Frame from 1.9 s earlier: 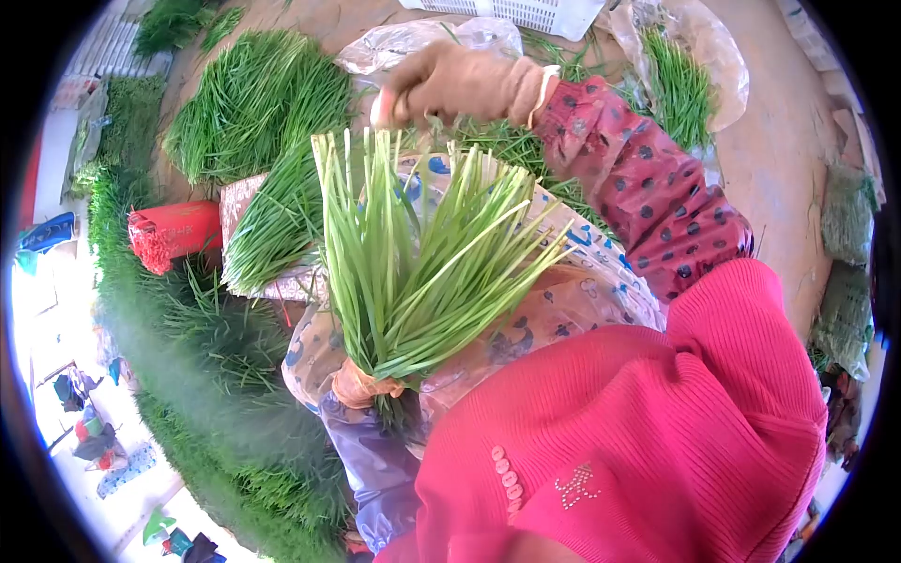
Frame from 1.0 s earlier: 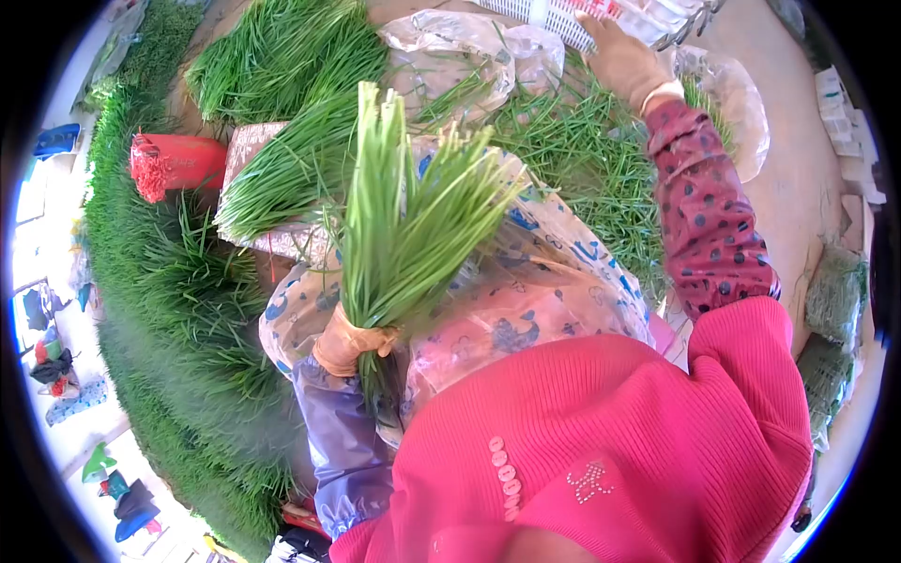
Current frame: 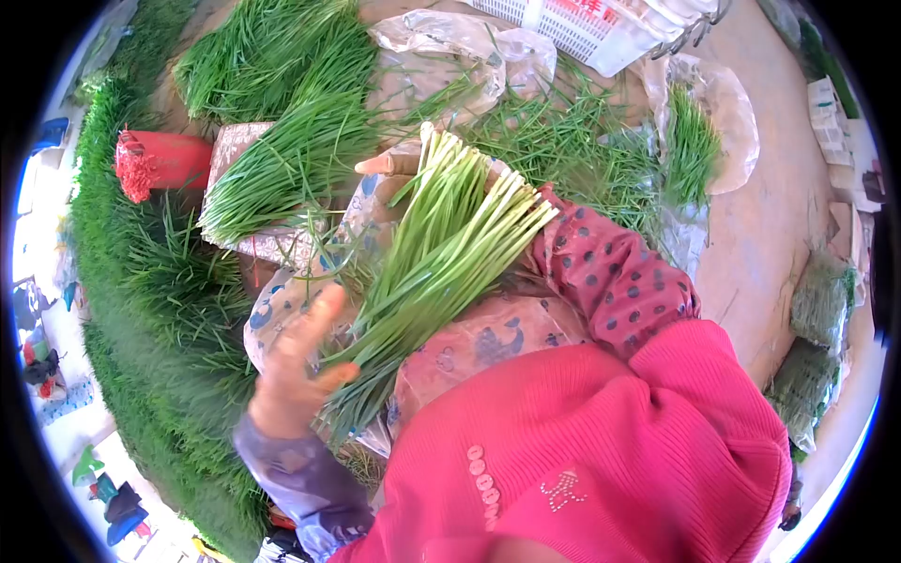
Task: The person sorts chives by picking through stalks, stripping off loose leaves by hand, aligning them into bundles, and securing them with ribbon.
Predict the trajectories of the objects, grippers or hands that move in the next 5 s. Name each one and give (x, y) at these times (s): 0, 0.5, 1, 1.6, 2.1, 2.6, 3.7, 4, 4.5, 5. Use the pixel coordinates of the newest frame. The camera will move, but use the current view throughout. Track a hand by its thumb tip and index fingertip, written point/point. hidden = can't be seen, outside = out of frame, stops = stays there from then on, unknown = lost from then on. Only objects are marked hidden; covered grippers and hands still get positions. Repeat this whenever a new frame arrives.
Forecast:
bunch of green chives with pale stem ends: (434, 256) (453, 245) (455, 251) (428, 249) (448, 248) (441, 283) (441, 249) (441, 255) (440, 253) (430, 258)
left hand: (359, 375)/(331, 290) (453, 305)/(456, 251) (453, 300)/(449, 254) (370, 249)/(426, 236) (437, 279)/(420, 264) (426, 279)/(418, 262) (430, 289)/(391, 248) (432, 289)/(395, 248) (408, 276)/(408, 260) (377, 282)/(400, 271)
right hand: (432, 131)/(372, 170) (449, 103)/(422, 126) (434, 132)/(421, 136) (468, 197)/(454, 157) (577, 82)/(579, 64) (438, 261)/(427, 255) (516, 126)/(511, 85) (422, 201)/(422, 186) (559, 130)/(553, 104) (526, 155)/(511, 130)

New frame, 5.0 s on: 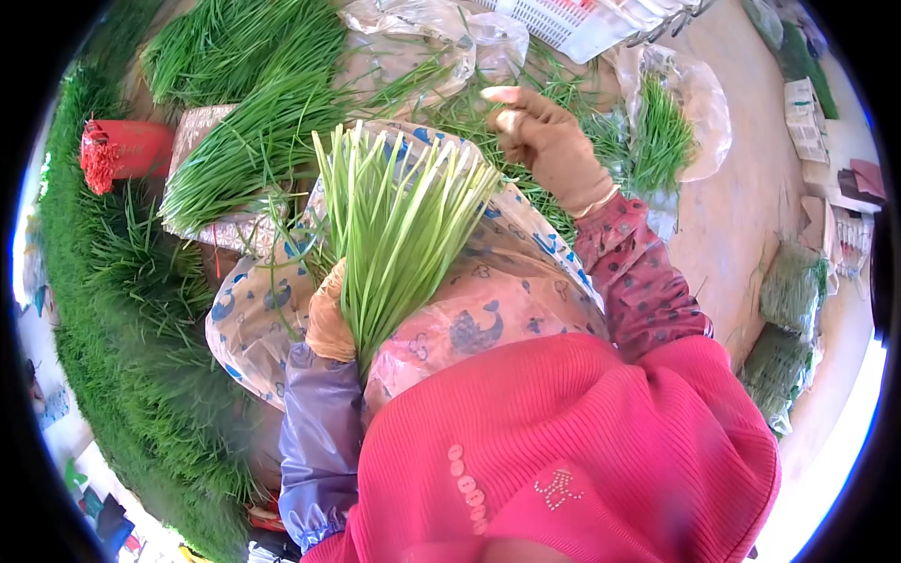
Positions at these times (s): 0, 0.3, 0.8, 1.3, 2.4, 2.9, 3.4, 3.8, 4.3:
bunch of green chives with pale stem ends: (397, 239) (388, 239) (376, 240) (386, 241) (380, 244) (389, 237) (385, 89) outside outside
left hand: (341, 266)/(365, 253) (336, 268)/(359, 253) (352, 275)/(375, 253) (344, 279)/(371, 259) (329, 268)/(364, 259) (361, 270)/(372, 254) (338, 246)/(271, 202) (333, 259)/(276, 219) (263, 121)/(159, 101)
right hand: (500, 130)/(485, 106) (500, 230)/(488, 185) (405, 145)/(409, 116) (411, 193)/(401, 173) (551, 162)/(557, 130) (418, 220)/(366, 105) outside unknown

